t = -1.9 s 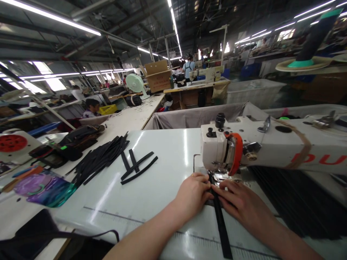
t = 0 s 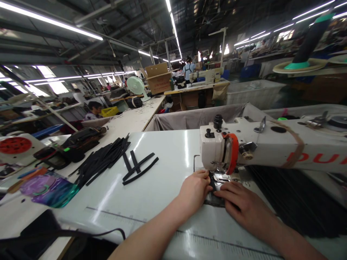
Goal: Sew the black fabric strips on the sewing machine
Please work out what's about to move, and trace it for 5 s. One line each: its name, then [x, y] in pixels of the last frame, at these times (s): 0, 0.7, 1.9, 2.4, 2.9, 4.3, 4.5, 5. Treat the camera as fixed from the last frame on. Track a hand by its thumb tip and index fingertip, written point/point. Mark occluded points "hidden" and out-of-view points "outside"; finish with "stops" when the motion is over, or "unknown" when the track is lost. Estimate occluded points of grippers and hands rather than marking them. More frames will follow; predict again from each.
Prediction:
black fabric strip: [212, 183] [212, 180] [209, 173] [167, 163] stops
black fabric strip: hidden hidden hidden [263, 181] [229, 220] [218, 219] stops
left hand: [212, 187]/[210, 191] [211, 184]/[213, 191] [218, 182]/[210, 169] [189, 168]/[187, 171] [224, 190]/[223, 191] [220, 197]/[219, 186] [217, 193]/[217, 189] [220, 198]/[220, 188]
right hand: [227, 197]/[214, 195] [226, 194]/[214, 189] [232, 191]/[222, 186] [261, 180]/[264, 180] [233, 211]/[222, 203] [231, 214]/[212, 204] stops

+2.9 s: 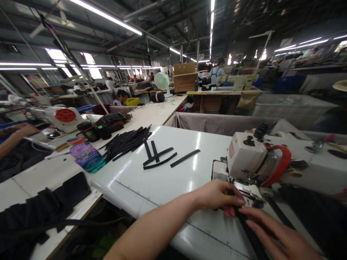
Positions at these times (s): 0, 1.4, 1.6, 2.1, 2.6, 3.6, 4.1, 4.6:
black fabric strip: [249, 233] [234, 227] [234, 227] [235, 226] [235, 227] [234, 217] [237, 213] [234, 206]
left hand: [248, 201]/[246, 202] [238, 208]/[238, 197] [234, 203]/[235, 199] [238, 209]/[238, 198] [238, 207]/[237, 199] [230, 192]/[233, 194] stops
right hand: [256, 225]/[243, 213] [253, 227]/[230, 211] [253, 227]/[230, 212] [255, 228]/[231, 211] [254, 225]/[231, 210] [247, 215]/[231, 198] [246, 210]/[232, 201] [252, 215]/[239, 216]

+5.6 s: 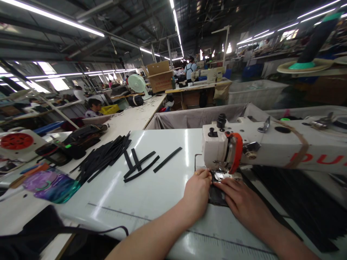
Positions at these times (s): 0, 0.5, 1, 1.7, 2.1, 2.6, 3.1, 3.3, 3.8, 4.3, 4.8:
black fabric strip: [213, 178] [213, 177] [209, 172] [215, 204] [215, 204] [217, 198] [214, 187] [213, 180] [213, 177] stops
left hand: [211, 180]/[215, 183] [210, 178]/[213, 183] [208, 171]/[210, 172] [212, 188]/[211, 193] [215, 186]/[216, 195] [214, 183]/[215, 191] [212, 183]/[213, 189] [213, 182]/[213, 189] [214, 182]/[214, 187] [212, 182]/[215, 182] [212, 185]/[214, 183]
right hand: [228, 192]/[215, 185] [227, 191]/[213, 183] [233, 187]/[227, 188] [225, 195]/[213, 191] [224, 195]/[214, 191] [226, 195]/[214, 188] [230, 198]/[218, 200] [230, 194]/[216, 190] [230, 193]/[215, 184] stops

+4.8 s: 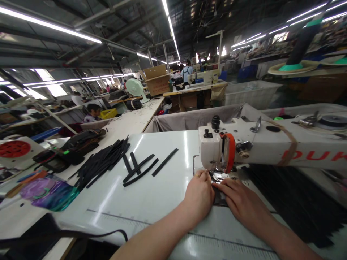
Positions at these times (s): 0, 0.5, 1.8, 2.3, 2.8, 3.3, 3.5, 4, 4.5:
black fabric strip: [211, 175] [197, 157] [168, 162] stops
black fabric strip: hidden hidden [233, 202] [219, 218] [217, 214] [220, 216] [218, 211] [215, 200] [212, 185]
left hand: [211, 185]/[213, 183] [198, 168]/[203, 169] [224, 193]/[226, 185] [208, 182]/[207, 180] [211, 183]/[212, 191] [211, 183]/[212, 189] [210, 182]/[212, 190] [209, 180]/[212, 188] [209, 180]/[212, 186]
right hand: [228, 194]/[214, 185] [228, 194]/[214, 187] [236, 210]/[231, 201] [231, 205]/[211, 196] [230, 205]/[210, 194] [226, 201]/[210, 190] [226, 201]/[210, 190] [227, 199]/[214, 198] [226, 197]/[214, 197]

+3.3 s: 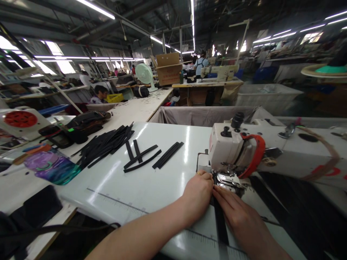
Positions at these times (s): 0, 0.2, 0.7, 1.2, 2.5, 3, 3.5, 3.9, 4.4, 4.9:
black fabric strip: [220, 218] [220, 213] [219, 202] [217, 187] [217, 178] [213, 171] [206, 192] [220, 207] [221, 207] [220, 197]
left hand: [214, 184]/[214, 189] [213, 182]/[214, 190] [213, 180]/[215, 188] [213, 180]/[215, 187] [213, 179]/[214, 185] [210, 169]/[211, 170] [212, 183]/[211, 182] [216, 192]/[215, 195] [216, 192]/[215, 195] [216, 183]/[216, 188]
right hand: [230, 205]/[214, 191] [229, 204]/[214, 190] [231, 203]/[217, 199] [230, 201]/[217, 198] [229, 197]/[216, 187] [230, 198]/[218, 191] [227, 199]/[215, 191] [226, 199]/[217, 193] [226, 199]/[217, 193] [230, 199]/[219, 195]

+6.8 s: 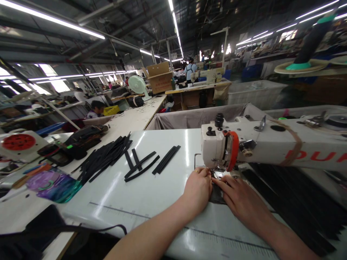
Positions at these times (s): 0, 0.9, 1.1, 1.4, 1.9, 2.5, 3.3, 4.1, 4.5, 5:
black fabric strip: [212, 173] [201, 156] [200, 153] [171, 157] stops
black fabric strip: hidden [253, 179] [260, 187] [259, 188] [229, 205] [215, 201] [216, 200] [212, 182] [211, 175] [212, 174]
left hand: [211, 180]/[213, 181] [207, 171]/[210, 174] [200, 169]/[203, 171] [191, 165]/[189, 171] [230, 196]/[230, 187] [208, 179]/[209, 183] [211, 180]/[215, 186] [211, 178]/[213, 185] stops
right hand: [226, 191]/[213, 180] [252, 190]/[249, 188] [268, 195]/[268, 201] [271, 199]/[266, 206] [234, 214]/[234, 210] [226, 201]/[208, 191] [225, 200]/[210, 192] [226, 193]/[215, 192] [224, 187]/[212, 180] [224, 190]/[212, 181]

